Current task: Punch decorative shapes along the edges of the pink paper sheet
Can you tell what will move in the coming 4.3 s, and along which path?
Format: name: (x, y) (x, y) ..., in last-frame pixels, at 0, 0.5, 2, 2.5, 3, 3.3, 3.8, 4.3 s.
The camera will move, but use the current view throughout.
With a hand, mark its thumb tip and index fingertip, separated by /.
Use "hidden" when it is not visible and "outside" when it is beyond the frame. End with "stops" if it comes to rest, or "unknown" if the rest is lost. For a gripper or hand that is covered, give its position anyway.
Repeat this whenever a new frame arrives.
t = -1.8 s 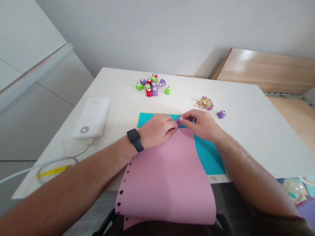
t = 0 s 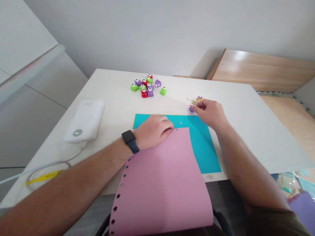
purple craft punch: (192, 109) (191, 111) (193, 108) (189, 109) (179, 117) (178, 118) stops
left hand: (173, 129)/(173, 131) (172, 129)/(173, 131) (173, 129)/(173, 131) (172, 129)/(172, 131) (169, 124)/(169, 126) stops
right hand: (193, 107)/(195, 109) (192, 109)/(195, 111) (195, 107)/(196, 108) (191, 108)/(191, 109) (181, 118)/(179, 117) (180, 119)/(177, 118) (180, 121)/(175, 118) (179, 122)/(175, 119)

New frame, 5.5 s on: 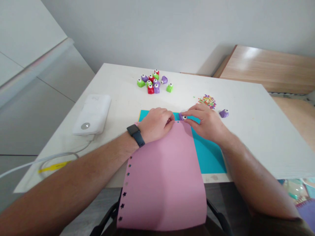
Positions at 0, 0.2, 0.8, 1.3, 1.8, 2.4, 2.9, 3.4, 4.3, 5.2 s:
left hand: (173, 121)/(172, 122) (173, 121)/(172, 123) (172, 121)/(172, 122) (172, 121)/(172, 122) (172, 121)/(172, 122) (173, 121)/(173, 122) (172, 121)/(172, 122) (173, 120)/(172, 122) (172, 120)/(180, 115) (176, 127)/(182, 116)

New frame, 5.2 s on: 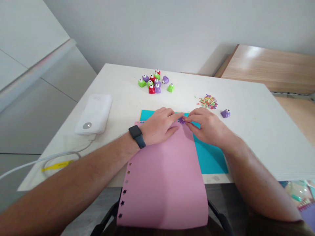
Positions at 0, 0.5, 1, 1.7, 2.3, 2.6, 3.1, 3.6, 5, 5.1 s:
purple craft punch: (182, 121) (182, 121) (183, 122) (183, 121) (182, 120) (183, 120) (186, 114) stops
left hand: (177, 127)/(183, 116) (178, 128)/(184, 115) (177, 127)/(187, 118) (175, 127)/(185, 119) (176, 126)/(183, 114) (176, 125)/(180, 115) (176, 125)/(179, 117) (175, 125)/(178, 119) stops
right hand: (189, 123)/(183, 123) (188, 123)/(183, 123) (188, 124)/(183, 125) (187, 124)/(183, 126) (188, 123)/(182, 122) (186, 122)/(181, 117) (189, 116)/(185, 114) (190, 116)/(186, 115) stops

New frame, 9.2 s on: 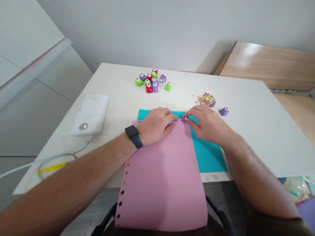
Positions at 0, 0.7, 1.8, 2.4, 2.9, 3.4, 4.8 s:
left hand: (174, 123)/(177, 122) (174, 123)/(179, 120) (173, 123)/(184, 117) (173, 122)/(184, 117) (173, 123)/(186, 116) stops
right hand: (190, 121)/(184, 119) (189, 120)/(185, 119) (190, 119)/(186, 121) (190, 118)/(188, 122) (189, 121)/(185, 123) (189, 121)/(185, 123) (189, 121)/(187, 126)

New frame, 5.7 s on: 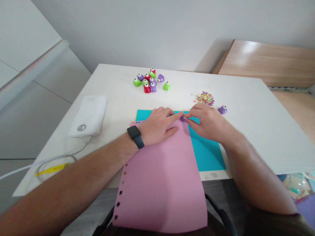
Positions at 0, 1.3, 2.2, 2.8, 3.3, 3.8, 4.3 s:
pink paper sheet: (160, 168) (159, 169) (160, 174) stops
purple craft punch: (183, 119) (188, 114) (186, 117) (187, 116) (185, 118) stops
left hand: (177, 127)/(183, 114) (176, 126)/(175, 123) (177, 128)/(178, 127) stops
right hand: (188, 119)/(184, 120) (189, 115)/(188, 113) (186, 117)/(186, 115) (188, 117)/(187, 116) (186, 118)/(184, 117) stops

